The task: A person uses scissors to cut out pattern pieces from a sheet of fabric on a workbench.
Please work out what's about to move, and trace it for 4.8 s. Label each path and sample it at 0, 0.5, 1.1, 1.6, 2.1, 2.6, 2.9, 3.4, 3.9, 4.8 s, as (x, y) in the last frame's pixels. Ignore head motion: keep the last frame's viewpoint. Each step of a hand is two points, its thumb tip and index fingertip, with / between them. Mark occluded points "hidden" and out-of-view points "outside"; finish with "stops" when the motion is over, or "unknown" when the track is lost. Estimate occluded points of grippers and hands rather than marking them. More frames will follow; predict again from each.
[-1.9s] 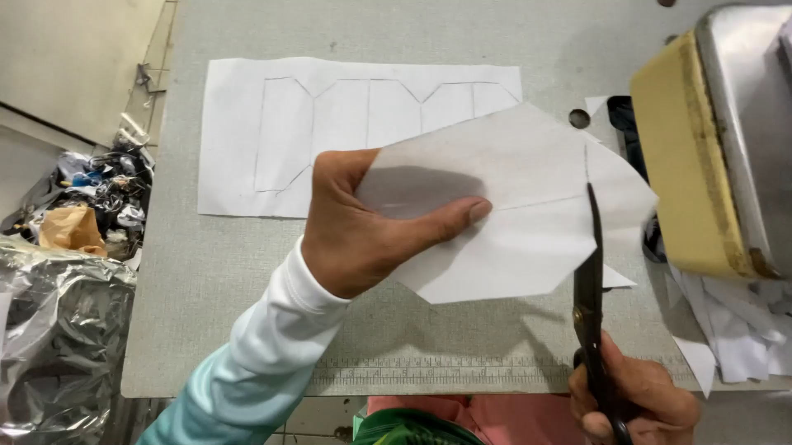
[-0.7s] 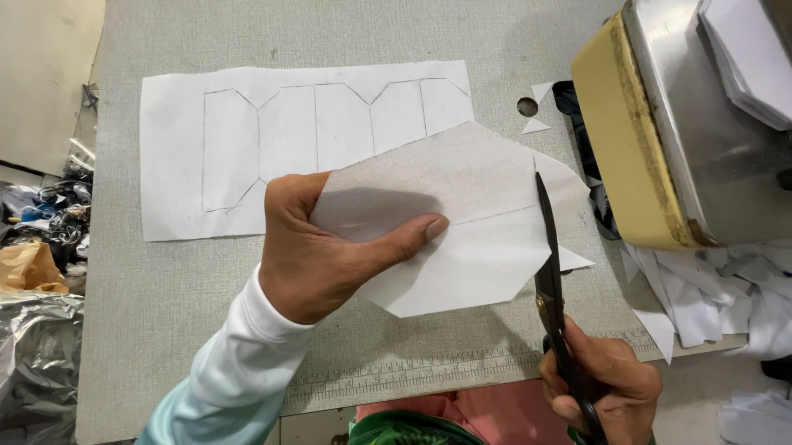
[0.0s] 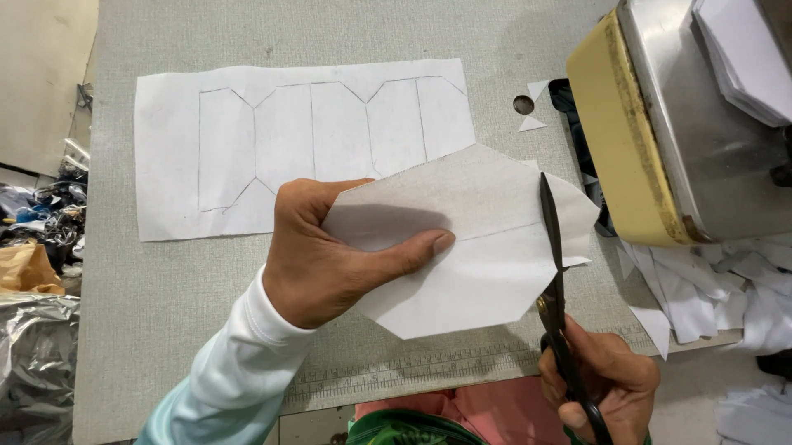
black tailor's scissors: (552, 309) (548, 306) (551, 309) (547, 287) (503, 262) (543, 244) (535, 245) (519, 282) (501, 294) (500, 299)
white fabric pattern piece: (448, 240) (445, 240) (454, 240) (444, 230) (352, 135) (373, 91) (382, 97) (341, 72) (335, 73) (360, 91)
left hand: (445, 246)/(396, 256) (442, 243)/(395, 251) (451, 244)/(407, 257) (444, 234)/(414, 242) (277, 140)/(291, 126) (370, 162)/(336, 102) (372, 159)/(353, 118) (347, 145)/(306, 91) (334, 148)/(274, 75) (365, 163)/(315, 122)
right hand: (562, 401)/(571, 315) (544, 397)/(569, 315) (559, 398)/(570, 312) (533, 373)/(567, 297) (508, 345)/(520, 273) (547, 335)/(561, 249) (539, 336)/(557, 253) (553, 389)/(539, 281) (527, 386)/(527, 295) (525, 396)/(527, 300)

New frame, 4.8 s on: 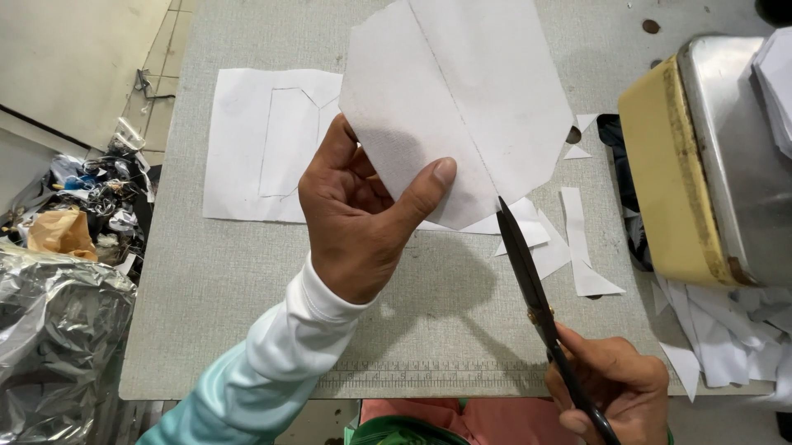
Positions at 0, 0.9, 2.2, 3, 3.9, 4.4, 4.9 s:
black tailor's scissors: (542, 316) (544, 319) (538, 300) (552, 311) stops
white fabric pattern piece: (455, 105) (459, 107) (478, 87) (487, 95) (486, 99) stops
left hand: (449, 170)/(407, 128) (452, 171)/(410, 123) (462, 172)/(383, 74) (484, 196)/(458, 130) stops
right hand: (561, 414)/(569, 321) (572, 423)/(567, 326) (555, 397)/(565, 309) (588, 416)/(581, 316) (585, 414)/(579, 320) (576, 417)/(578, 320) (584, 420)/(578, 322)

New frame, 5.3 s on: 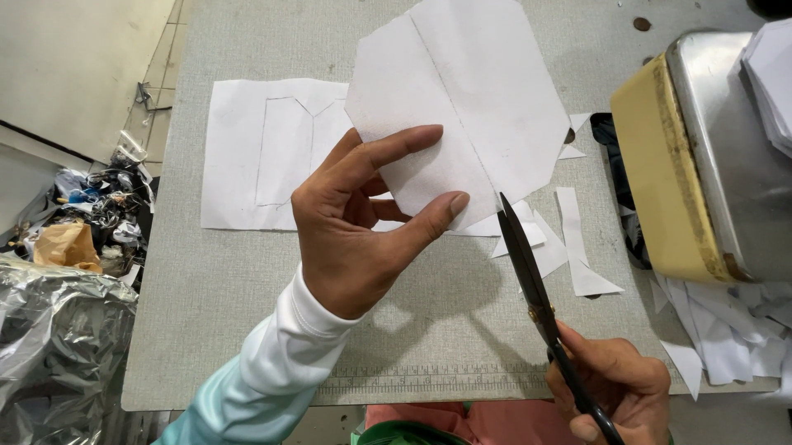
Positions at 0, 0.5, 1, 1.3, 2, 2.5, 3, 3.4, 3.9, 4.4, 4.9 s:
black tailor's scissors: (543, 315) (542, 312) (543, 312) (542, 313) (544, 312) (545, 313) (546, 308) (549, 307) (549, 308) (550, 303) (555, 303)
white fabric pattern piece: (458, 109) (462, 109) (462, 108) (466, 108) (480, 112) (487, 114) (504, 126) (517, 134) (521, 135) (530, 142) (540, 157)
left hand: (461, 200)/(431, 134) (467, 204)/(436, 139) (467, 205)/(437, 137) (467, 205)/(435, 135) (476, 217)/(450, 146) (480, 216)/(453, 147) (491, 229)/(472, 161) (501, 237)/(483, 171) (502, 238)/(483, 171) (509, 249)/(494, 178) (521, 260)/(507, 192)
right hand: (573, 417)/(566, 320) (565, 413)/(565, 318) (562, 417)/(568, 321) (558, 417)/(569, 322) (568, 417)/(568, 321) (566, 417)/(570, 321) (558, 411)/(572, 317) (568, 409)/(575, 315) (561, 406)/(573, 316) (556, 402)/(575, 314) (563, 405)/(578, 312)

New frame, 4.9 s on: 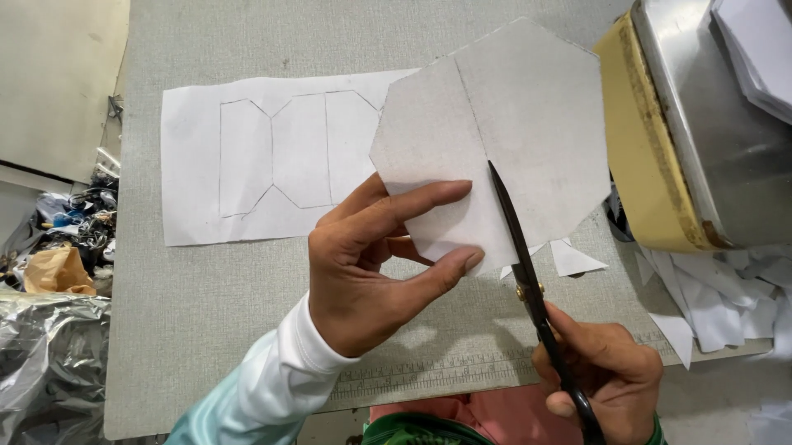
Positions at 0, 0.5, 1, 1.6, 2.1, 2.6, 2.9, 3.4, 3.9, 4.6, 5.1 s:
black tailor's scissors: (531, 292) (532, 291) (533, 289) (543, 294) (543, 296) (548, 296) (551, 294) (551, 294) (557, 295) (560, 291) (575, 270)
white fabric pattern piece: (488, 146) (486, 150) (489, 158) (501, 174) (498, 178) (505, 189) (507, 198) (508, 207) (507, 220) (502, 237) (302, 123)
left hand: (480, 257)/(456, 187) (482, 262)/(460, 191) (489, 267)/(470, 199) (498, 279)/(484, 217) (496, 280)/(485, 219) (506, 288)/(494, 228) (510, 294)/(501, 239) (510, 301)/(503, 247) (516, 307)/(513, 257) (519, 314)/(521, 270) (317, 179)/(249, 97)
right hand: (544, 398)/(556, 299) (545, 401)/(557, 302) (540, 394)/(559, 302) (550, 403)/(563, 301) (550, 398)/(566, 302) (548, 397)/(566, 302) (556, 396)/(575, 300) (546, 387)/(571, 301) (561, 398)/(579, 302) (549, 386)/(571, 300) (543, 328)/(585, 252)

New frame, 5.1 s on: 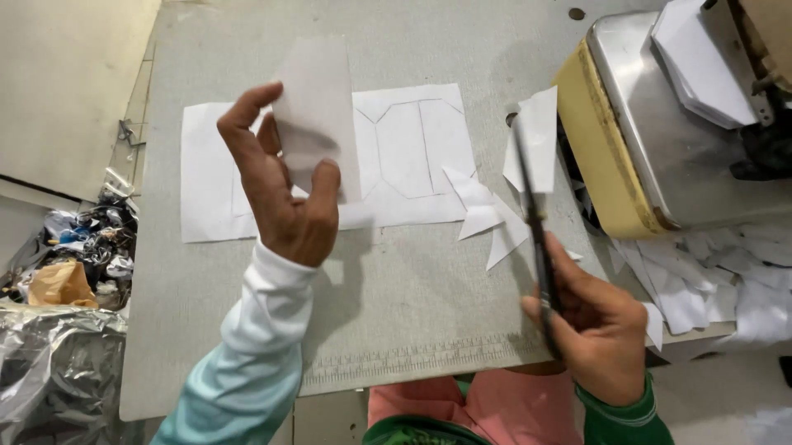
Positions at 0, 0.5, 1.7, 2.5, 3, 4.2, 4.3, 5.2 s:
black tailor's scissors: (537, 235) (465, 220) (473, 216) stops
white fabric pattern piece: (316, 121) (385, 142) (329, 105) (398, 142) (407, 148) (411, 143) (406, 146) (386, 149)
white fabric pattern piece: (535, 142) (535, 142) (493, 84) (483, 123) (442, 134) (420, 136) (416, 136) (390, 146)
left hand: (326, 169)/(275, 99) (360, 175)/(372, 137) (327, 130)/(313, 96) (370, 156)/(341, 129) (382, 162)/(357, 138) (336, 134)/(341, 125) (329, 131)/(332, 124) (402, 166)/(399, 151)
right hand: (524, 307)/(557, 237) (497, 277)/(480, 226) (505, 87)/(496, 87) (431, 151)/(433, 170) (438, 153)/(455, 80) (481, 115)/(481, 81) (480, 120)/(484, 79) (438, 152)/(450, 154)

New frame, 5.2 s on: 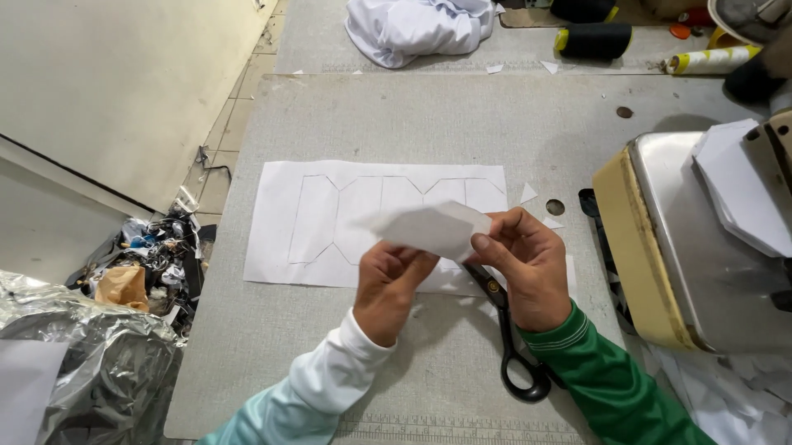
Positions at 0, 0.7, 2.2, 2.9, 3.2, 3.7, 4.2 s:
white fabric pattern piece: (429, 229) (460, 219) stops
white fabric pattern piece: (433, 226) (460, 215) stops
left hand: (442, 248)/(441, 234) (405, 223)/(395, 181) (400, 225)/(392, 193) (404, 223)/(395, 196) (406, 228)/(395, 200) stops
right hand: (476, 237)/(487, 239) (511, 214)/(525, 195) (510, 222)/(526, 195) (514, 222)/(533, 194) (516, 220)/(532, 195) stops

